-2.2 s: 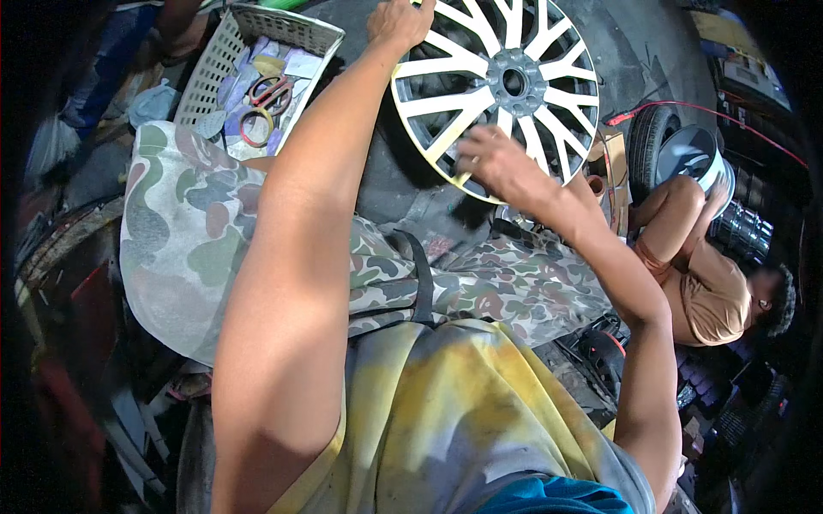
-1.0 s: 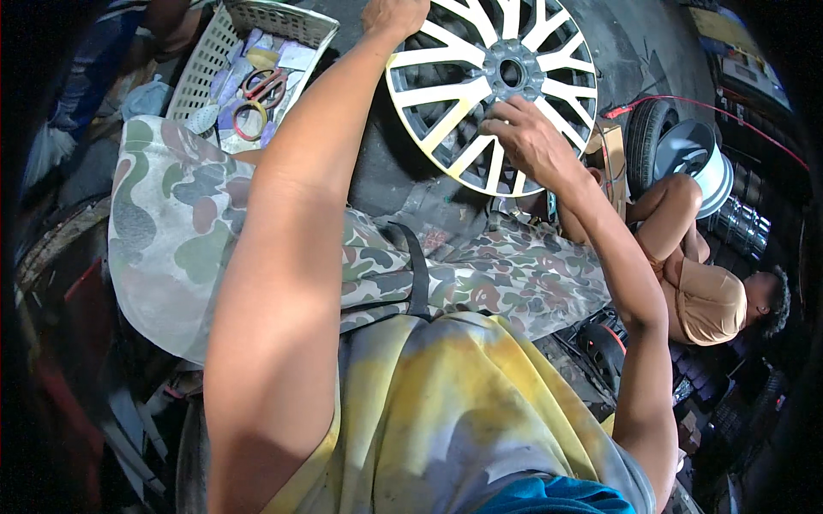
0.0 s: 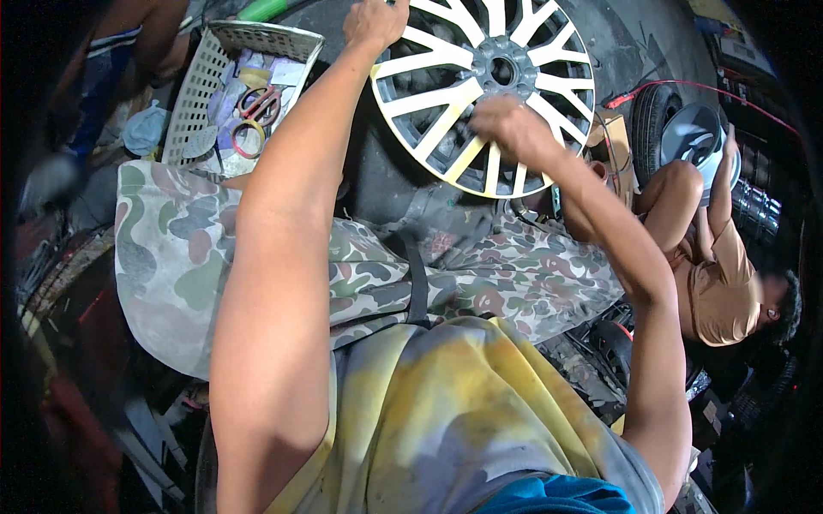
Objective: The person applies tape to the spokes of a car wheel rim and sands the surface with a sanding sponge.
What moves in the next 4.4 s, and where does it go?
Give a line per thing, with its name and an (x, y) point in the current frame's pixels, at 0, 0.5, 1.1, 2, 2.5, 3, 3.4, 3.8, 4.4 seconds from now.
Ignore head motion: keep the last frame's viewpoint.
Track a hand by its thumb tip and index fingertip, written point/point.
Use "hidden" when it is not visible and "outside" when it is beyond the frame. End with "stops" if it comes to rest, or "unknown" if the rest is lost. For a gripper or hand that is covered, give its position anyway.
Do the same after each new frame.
purple sanding sponge: (477, 121) (523, 107) (531, 122) (481, 113) (478, 109) (474, 114) (472, 111) (474, 114) (481, 102)
right hand: (488, 136)/(480, 126) (525, 113)/(517, 97) (533, 107)/(540, 111) (487, 123)/(484, 113) (477, 107)/(487, 105) (485, 116)/(483, 109) (496, 116)/(489, 111) (491, 111)/(491, 110) (493, 101)/(500, 102)

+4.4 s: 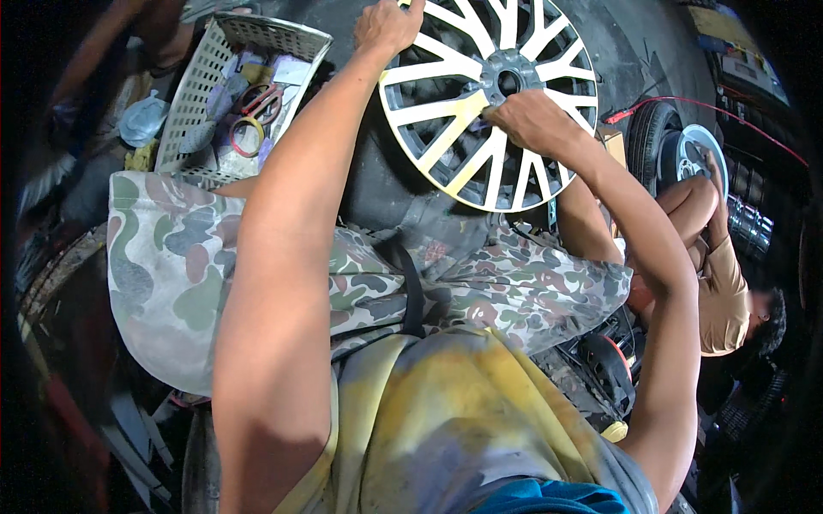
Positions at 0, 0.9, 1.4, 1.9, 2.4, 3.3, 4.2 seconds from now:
purple sanding sponge: (487, 116) (479, 134) (450, 179) (444, 175) (448, 173) (455, 177) (483, 172)
right hand: (500, 115)/(506, 116) (485, 144)/(488, 150) (458, 178)/(467, 178) (442, 187)/(444, 175) (442, 193)/(442, 180) (448, 184)/(447, 173) (492, 188)/(486, 174)

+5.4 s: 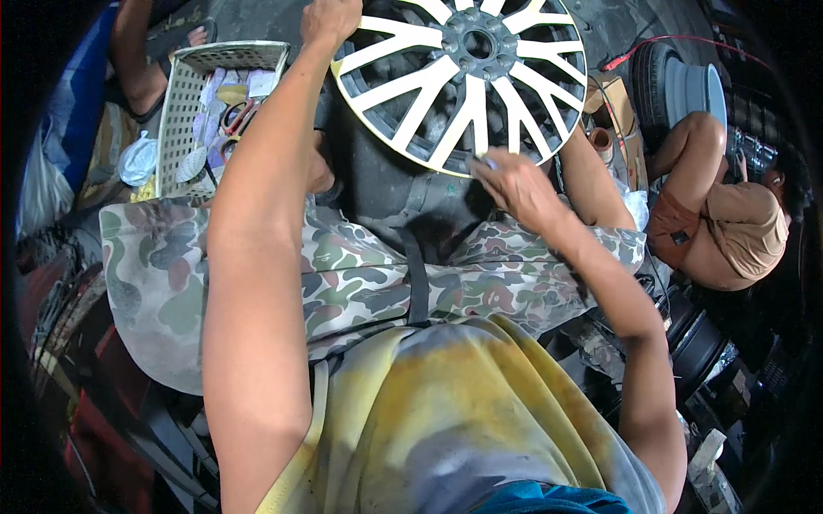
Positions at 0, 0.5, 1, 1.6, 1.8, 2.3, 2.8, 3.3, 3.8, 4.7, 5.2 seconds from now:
car wheel rim with taped spokes: (476, 48) (476, 48) (476, 48) (476, 48) (476, 48) (476, 48) (476, 48) (463, 42) (460, 41) (452, 38) (482, 39)
purple sanding sponge: (481, 166) (469, 164) (476, 175) (476, 170) (454, 161) (467, 166) (473, 176) (463, 160) (576, 120) (551, 82) (529, 53)
left hand: outside/(338, 2) outside outside/(331, 1) outside outside/(331, 1) outside outside/(331, 1) outside (296, 48)/(264, 55) (304, 17)/(293, 20) outside
right hand: (486, 170)/(476, 154) (476, 181)/(465, 161) (481, 186)/(474, 170) (477, 178)/(475, 172) (459, 174)/(450, 163) (467, 173)/(460, 164) (475, 186)/(464, 167) (463, 173)/(469, 177) (569, 122)/(576, 110) (517, 94)/(517, 99) (531, 54)/(529, 48)

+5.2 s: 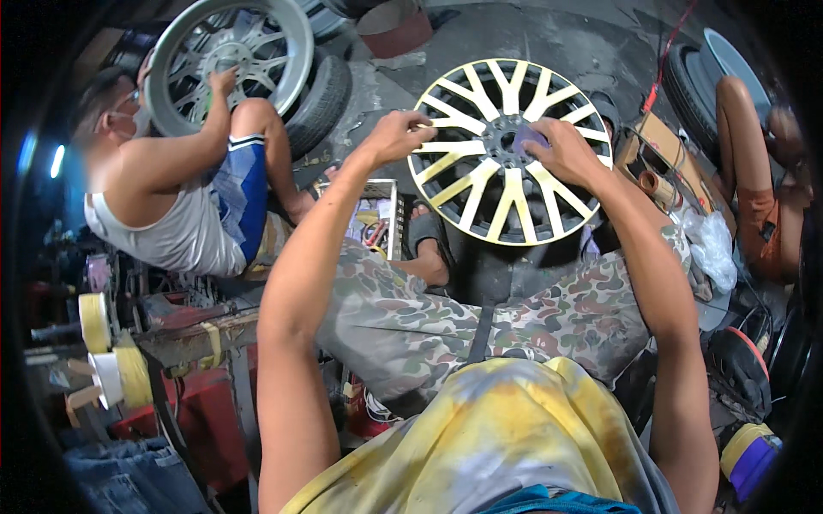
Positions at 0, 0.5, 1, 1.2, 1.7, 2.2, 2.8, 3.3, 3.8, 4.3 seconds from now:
purple sanding sponge: (529, 141) (499, 145) (520, 107) (526, 107) (529, 128) (517, 165) (508, 185) (508, 200) (502, 211) (507, 181)
left hand: (434, 128)/(429, 125) (481, 128)/(474, 128) (498, 90)/(494, 96) (507, 89)/(502, 100) (493, 107)/(488, 92) (438, 179)/(429, 159) (524, 371)/(540, 342) (521, 369)/(524, 343) (543, 381)/(537, 330) (525, 364)/(540, 343)
right hand: (527, 142)/(531, 136) (487, 150)/(494, 143) (505, 106)/(504, 103) (513, 101)/(502, 98) (520, 131)/(516, 115) (519, 178)/(514, 166) (509, 193)/(506, 186) (508, 203)/(507, 197) (505, 211)/(506, 207) (511, 196)/(505, 191)

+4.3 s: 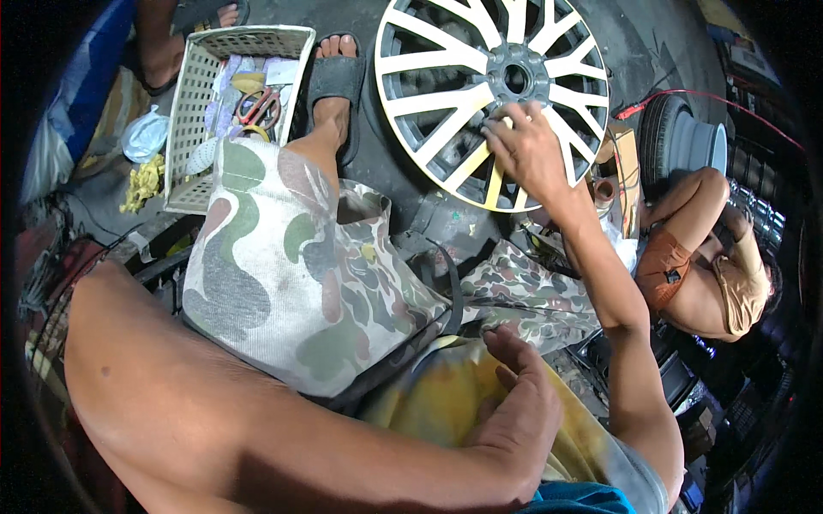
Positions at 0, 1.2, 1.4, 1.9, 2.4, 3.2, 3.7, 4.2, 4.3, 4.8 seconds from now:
purple sanding sponge: (494, 125) (478, 149) (494, 123) (472, 149) (465, 155) (474, 139) (543, 189) (494, 164) (488, 183) (484, 177)
left hand: (495, 390)/(507, 363) (495, 394)/(513, 359) (521, 417)/(516, 364) (536, 431)/(524, 369) (536, 429)/(522, 370) (536, 417)/(523, 358) (521, 371)/(522, 336) (487, 327)/(485, 304) (483, 305)/(482, 288) (453, 224)/(446, 217)
right hand: (489, 145)/(485, 135) (481, 157)/(478, 149) (483, 151)/(484, 145) (478, 155)/(478, 150) (476, 155)/(474, 148) (482, 150)/(476, 138) (538, 179)/(534, 173) (480, 170)/(497, 167) stops

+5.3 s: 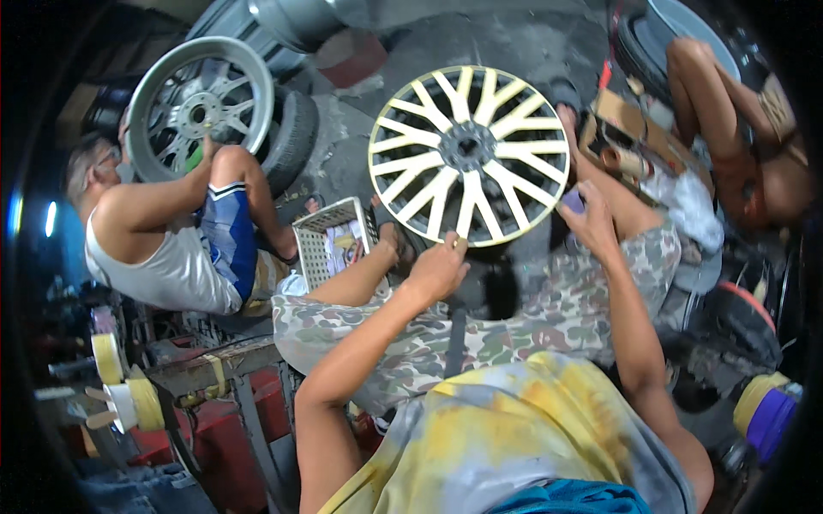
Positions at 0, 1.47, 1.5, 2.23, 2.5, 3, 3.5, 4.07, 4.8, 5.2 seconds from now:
purple sanding sponge: (574, 202) (530, 216) (530, 219) (505, 236) (500, 221) (507, 229) (505, 207) (507, 228) (502, 170) (503, 168)
left hand: (463, 266)/(459, 244) (464, 232)/(443, 231) (465, 225)/(445, 224) (420, 174)/(404, 156) stops
right hand: (557, 200)/(567, 193) (525, 220)/(529, 207) (524, 221)/(528, 208) (494, 234)/(504, 229) (491, 220)/(503, 220) (493, 225)/(508, 222) (492, 218)/(508, 212) (495, 235)/(508, 226) (495, 173)/(507, 168) (495, 170)/(508, 166)

